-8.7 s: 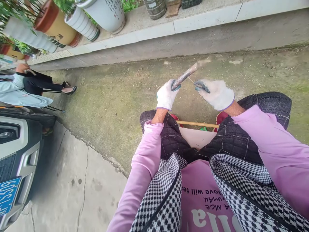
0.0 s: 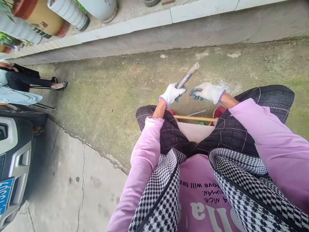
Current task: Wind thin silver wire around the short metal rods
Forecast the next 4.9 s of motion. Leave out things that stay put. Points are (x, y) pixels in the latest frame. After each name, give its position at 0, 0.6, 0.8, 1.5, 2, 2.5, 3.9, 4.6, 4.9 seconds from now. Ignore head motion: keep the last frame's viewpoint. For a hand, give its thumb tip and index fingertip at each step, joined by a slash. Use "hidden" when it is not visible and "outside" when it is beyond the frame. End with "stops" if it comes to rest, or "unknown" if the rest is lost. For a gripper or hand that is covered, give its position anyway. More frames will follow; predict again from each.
thick rod wound with silver wire: (187, 77) (187, 83) (187, 72) (185, 73) (176, 53) (187, 60) (187, 43) (201, 48) (191, 88)
left hand: (185, 90)/(184, 90) (185, 93)/(183, 91) (188, 89)/(186, 89) (179, 76)/(181, 68) (191, 72)/(192, 66) unknown
right hand: (193, 95)/(188, 98) (195, 94)/(190, 96) (199, 84)/(193, 85) (190, 76)/(192, 74) (189, 67)/(192, 65) (200, 75)/(203, 74) (202, 62)/(203, 58) (213, 60)/(217, 56) (205, 87)/(207, 83)

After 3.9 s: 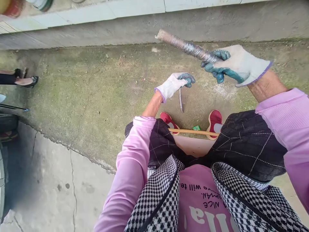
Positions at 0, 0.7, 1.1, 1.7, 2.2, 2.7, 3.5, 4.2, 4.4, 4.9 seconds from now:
thick rod wound with silver wire: (187, 48) (202, 52) (190, 99) (187, 62) (200, 60) (190, 103) (188, 99) (191, 42) (190, 98) (190, 44)
left hand: (191, 83)/(192, 83) (196, 83)/(192, 86) (190, 82)/(186, 85) unknown
right hand: (205, 72)/(206, 68) (215, 67)/(220, 64) (205, 99)/(207, 95) (202, 85)/(205, 79) (213, 71)/(216, 71) (206, 101)/(206, 100) (201, 101)/(205, 97) (202, 71)/(207, 66) (205, 97)/(208, 95) (205, 70)/(208, 63)

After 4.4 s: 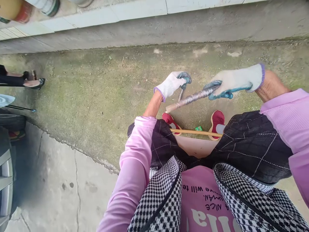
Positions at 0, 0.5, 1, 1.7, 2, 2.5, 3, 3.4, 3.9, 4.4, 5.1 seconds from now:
thick rod wound with silver wire: (192, 99) (193, 45) (203, 71) (199, 94) (198, 58) (191, 98) (197, 71) (198, 52) (198, 91) (192, 83) (190, 71)
left hand: (189, 84)/(189, 84) (194, 81)/(194, 81) (194, 86)/(194, 86) (189, 83)/(189, 84) (194, 84)/(194, 82) (186, 85)/(189, 84) (189, 79)/(189, 80) (189, 78)/(191, 79) (187, 80)/(187, 79) (185, 78)/(185, 78) (188, 82)/(189, 82)
right hand: (207, 98)/(211, 95) (207, 70)/(210, 64) (216, 78)/(218, 77) (213, 92)/(216, 93) (210, 71)/(209, 67) (202, 99)/(205, 96) (204, 78)/(209, 77) (206, 68)/(209, 70) (207, 91)/(213, 91) (201, 91)/(206, 89) (199, 83)/(206, 83)

